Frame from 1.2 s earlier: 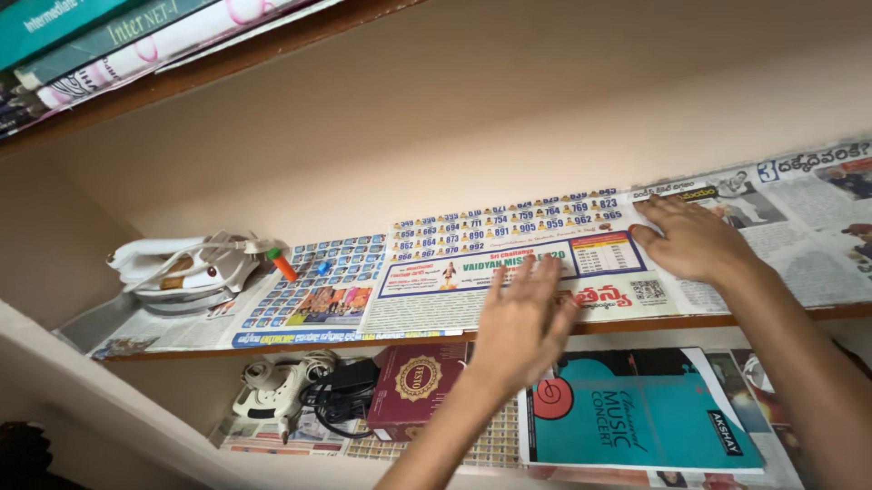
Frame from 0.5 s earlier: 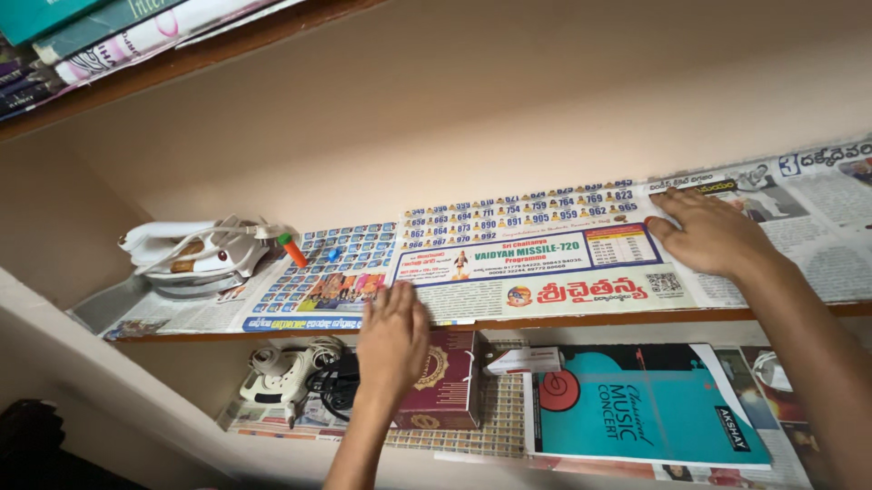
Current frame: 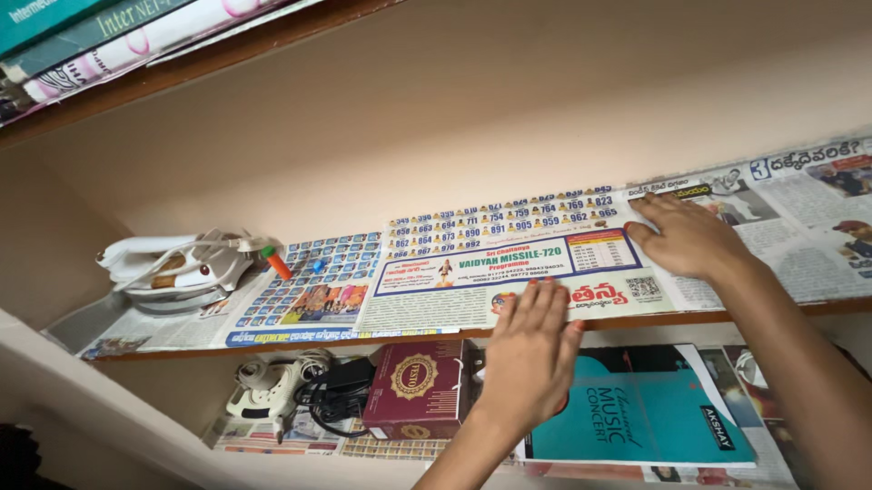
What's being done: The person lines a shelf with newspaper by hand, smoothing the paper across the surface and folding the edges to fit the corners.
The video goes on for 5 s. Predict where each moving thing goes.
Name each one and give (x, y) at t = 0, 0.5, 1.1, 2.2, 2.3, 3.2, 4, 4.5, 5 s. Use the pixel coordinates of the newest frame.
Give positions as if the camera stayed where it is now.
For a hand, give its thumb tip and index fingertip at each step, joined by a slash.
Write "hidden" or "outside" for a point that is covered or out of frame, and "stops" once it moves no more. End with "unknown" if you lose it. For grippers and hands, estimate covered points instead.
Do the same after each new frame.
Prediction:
left hand: (575, 324)/(558, 288) (398, 322)/(394, 304) (593, 251)/(579, 215) (625, 261)/(603, 225) (625, 261)/(603, 225) (622, 258)/(600, 227) (620, 256)/(599, 238) (722, 279)/(705, 227) (777, 344)/(761, 281)
right hand: (629, 225)/(639, 200) (625, 226)/(634, 199) (627, 225)/(630, 200) (826, 200)/(839, 168) (858, 200)/outside (647, 301)/(661, 262) outside outside outside

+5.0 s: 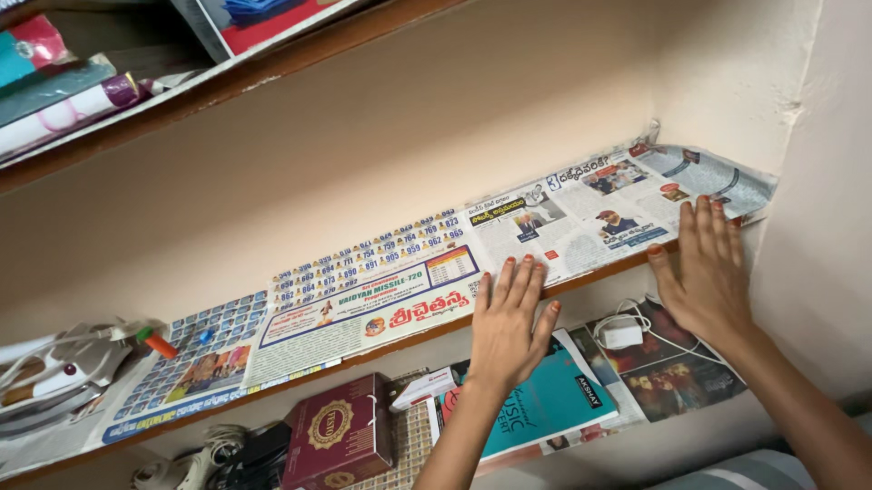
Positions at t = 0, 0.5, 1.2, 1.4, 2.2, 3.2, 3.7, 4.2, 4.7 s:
left hand: (555, 305)/(538, 262) (654, 388)/(637, 335) outside outside outside outside outside outside outside
right hand: (653, 245)/(691, 200) (737, 332)/(772, 285) outside unknown

